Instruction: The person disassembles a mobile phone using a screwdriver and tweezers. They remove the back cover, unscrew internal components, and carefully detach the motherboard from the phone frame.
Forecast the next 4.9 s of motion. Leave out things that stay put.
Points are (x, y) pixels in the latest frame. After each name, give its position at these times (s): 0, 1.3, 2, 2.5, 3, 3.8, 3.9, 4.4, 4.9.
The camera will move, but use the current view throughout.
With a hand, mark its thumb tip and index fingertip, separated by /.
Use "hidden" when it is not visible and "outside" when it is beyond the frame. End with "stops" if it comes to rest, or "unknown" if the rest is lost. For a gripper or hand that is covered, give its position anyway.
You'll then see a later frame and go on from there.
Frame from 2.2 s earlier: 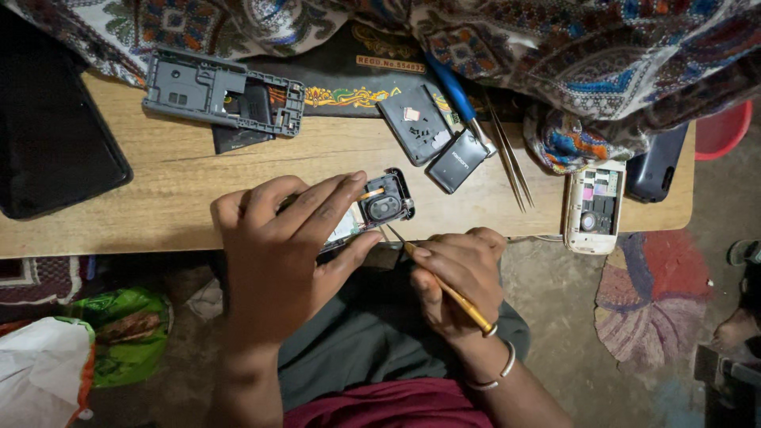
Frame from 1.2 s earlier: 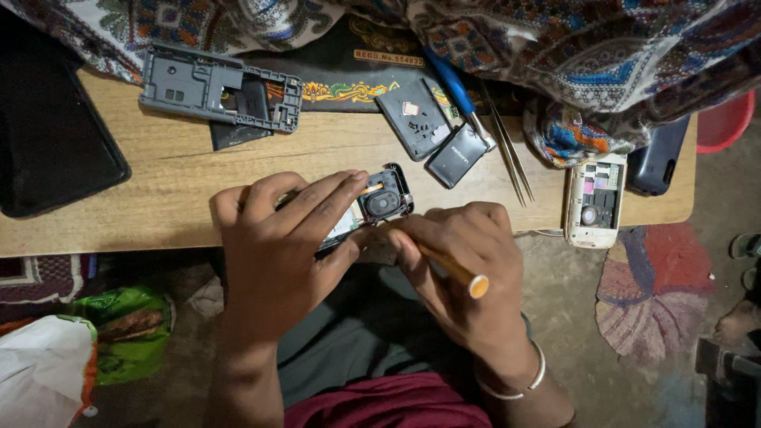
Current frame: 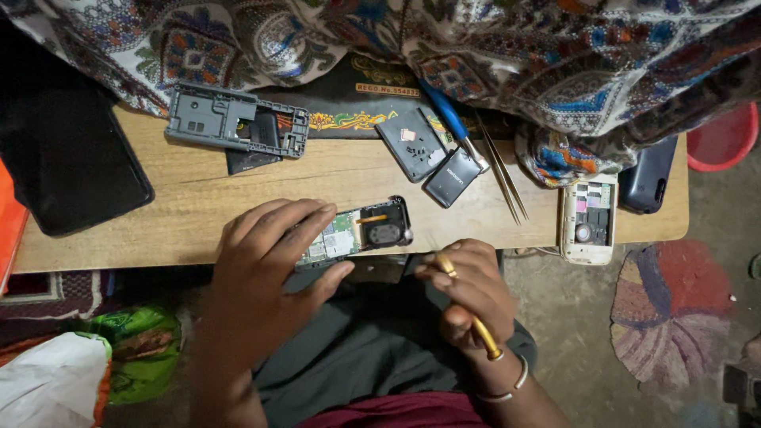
gold precision screwdriver: (466, 303) (483, 255) (416, 261) (464, 241) (394, 216) (385, 260) (394, 258) (412, 230) (407, 239)
phone motherboard with screen: (345, 234) (340, 237) (315, 206) (276, 208) (213, 233) (262, 215) (272, 208) (282, 191) (285, 182)
black phone front housing with keypad: (401, 221) (381, 209) (321, 202) (367, 167) (279, 165) (249, 101) stops
left hand: (348, 270)/(330, 209) (360, 260)/(336, 204) (301, 221)/(310, 171) (207, 229)/(278, 167) (128, 281)/(201, 188) (177, 259)/(258, 177) (191, 251)/(269, 171) (214, 211)/(282, 153) (238, 200)/(285, 151)
right hand: (446, 314)/(439, 276) (433, 262)/(455, 230) (349, 285)/(377, 228) (428, 224)/(428, 199) (356, 186)/(347, 166) (313, 291)/(352, 247) (319, 286)/(357, 246) (362, 243)/(385, 229) (360, 241)/(383, 236)

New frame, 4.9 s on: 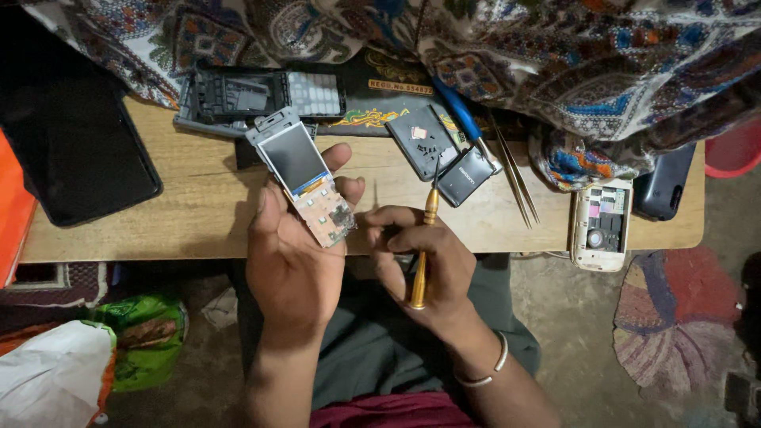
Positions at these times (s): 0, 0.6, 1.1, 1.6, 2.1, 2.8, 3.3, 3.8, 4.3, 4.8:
gold precision screwdriver: (424, 240) (426, 246) (419, 241) (393, 146) (370, 142) (373, 151) stops
phone motherboard with screen: (303, 178) (309, 183) (299, 187) (294, 185) (294, 185) (291, 185) stops
left hand: (256, 195)/(303, 147) (271, 195)/(311, 149) (316, 203)/(315, 177) (312, 202)/(309, 179) (312, 204)/(308, 174) (313, 204)/(308, 175) (311, 206)/(302, 175) (312, 202)/(302, 175) (316, 200)/(305, 171) (316, 202)/(293, 171)
right hand: (376, 240)/(400, 236) (356, 249)/(400, 239) (411, 240)/(427, 231) (379, 202)/(389, 153) (366, 209)/(373, 154) (355, 249)/(379, 187) (365, 255)/(382, 192) (359, 253)/(384, 186) (364, 252)/(392, 181) (357, 248)/(390, 180)

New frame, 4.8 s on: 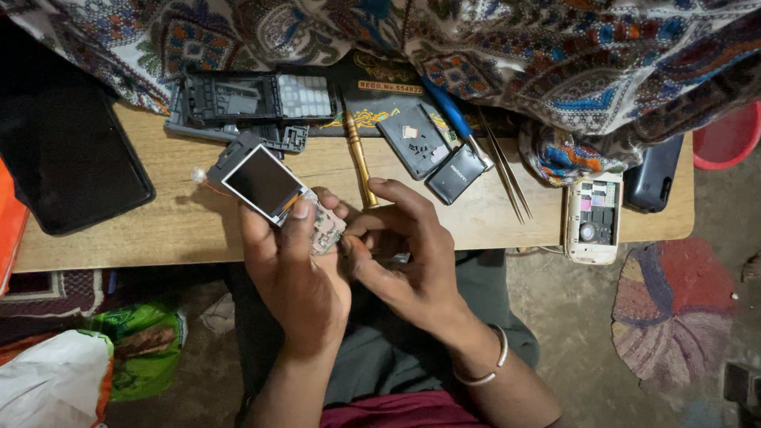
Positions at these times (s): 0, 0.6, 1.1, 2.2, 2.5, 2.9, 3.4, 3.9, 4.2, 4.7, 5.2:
phone motherboard with screen: (276, 193) (284, 182) (280, 183) (291, 189) (331, 192) (385, 226) (395, 228) (406, 228) (404, 228) (407, 232) (406, 236)
left hand: (305, 205)/(282, 175) (309, 197)/(302, 177) (305, 197)/(292, 173) (319, 205)/(298, 173) (199, 225)/(285, 164) (275, 210)/(351, 191) (391, 229)/(386, 208) (401, 237)/(388, 218) (401, 240)/(391, 221) (406, 249)/(391, 229) (405, 250)/(389, 231)
right hand: (348, 250)/(378, 181) (360, 273)/(383, 204) (391, 230)/(434, 193) (343, 248)/(390, 178) (402, 195)/(445, 144) (427, 176)/(480, 126) (436, 205)/(510, 159) (429, 226)/(529, 203) (427, 225)/(519, 202) (421, 231)/(502, 167) (420, 236)/(501, 166)

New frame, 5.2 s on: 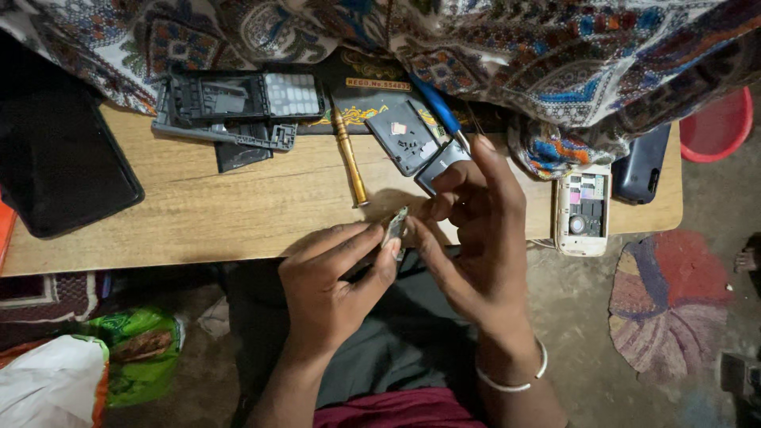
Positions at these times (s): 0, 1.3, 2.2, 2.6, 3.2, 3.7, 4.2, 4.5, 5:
phone motherboard with screen: (395, 231) (393, 228) (383, 222) (378, 227) (377, 228) (382, 229) stops
long metal tweezers: (477, 124) (477, 124) (477, 124) (477, 124) (477, 124) (502, 144) (496, 158) (512, 168) (558, 242)
left hand: (393, 245)/(378, 226) (392, 247)/(383, 224) (379, 218)/(374, 192) stops
right hand: (408, 230)/(483, 157) (402, 241)/(456, 156) (404, 201)/(469, 151) (409, 203)/(471, 158) (494, 202)/(513, 176) (509, 192)/(526, 169) (501, 176)/(511, 168) (519, 188)/(530, 179) (519, 243)/(516, 218)

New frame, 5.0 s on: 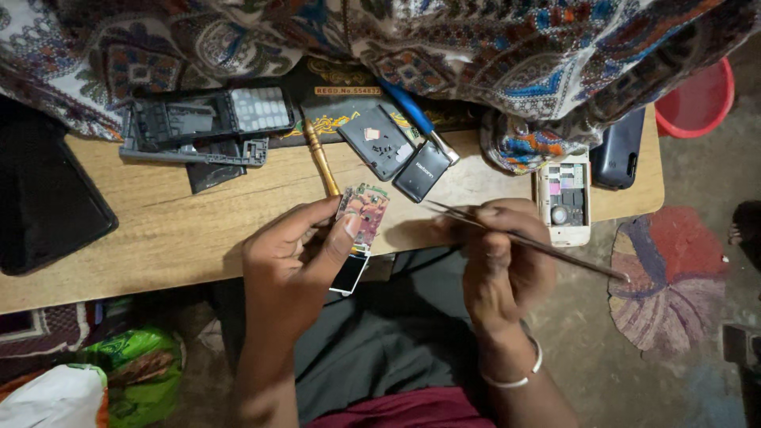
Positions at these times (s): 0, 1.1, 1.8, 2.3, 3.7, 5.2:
long metal tweezers: (523, 240) (457, 243) (468, 228) (466, 236) (449, 228) (451, 221)
right hand: (491, 241)/(488, 216) (419, 232)/(429, 213) (429, 222)/(439, 214) (423, 238)/(431, 225) (383, 218)/(414, 212) (396, 222)/(421, 189)

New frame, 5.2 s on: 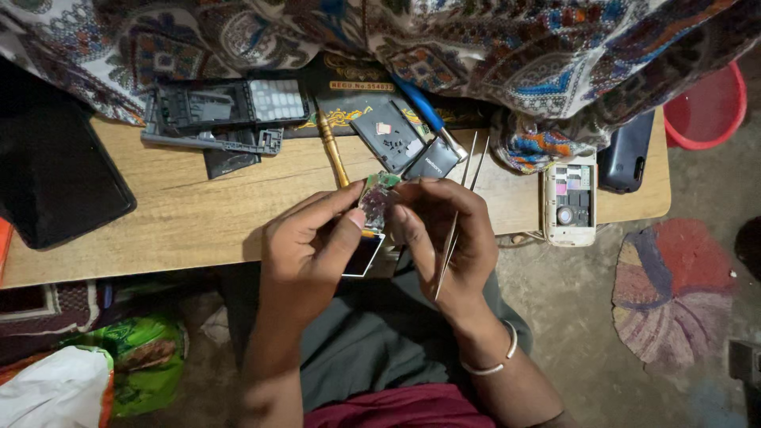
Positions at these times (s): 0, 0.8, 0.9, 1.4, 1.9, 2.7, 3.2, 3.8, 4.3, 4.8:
phone motherboard with screen: (372, 226) (364, 234) (364, 234) (360, 241) (363, 241) (358, 235) (357, 235) (357, 234) (358, 235) (351, 229)
long metal tweezers: (459, 216) (457, 221) (460, 222) (437, 240) (430, 236) (438, 240) (436, 242) (437, 241) (439, 241) (431, 252)
left hand: (359, 215)/(362, 185) (352, 221)/(366, 199) (350, 221)/(363, 197) (352, 228)/(366, 187) (356, 224)/(365, 183) (342, 214)/(352, 173) (341, 213)/(349, 172) (341, 212)/(348, 170) (340, 214)/(350, 172) (337, 213)/(336, 166)
right hand: (405, 217)/(430, 185) (389, 228)/(429, 177) (386, 232)/(427, 186) (383, 235)/(403, 203) (376, 239)/(392, 200) (390, 249)/(403, 195) (390, 254)/(402, 198) (385, 255)/(398, 200) (387, 258)/(404, 201) (384, 261)/(400, 201)

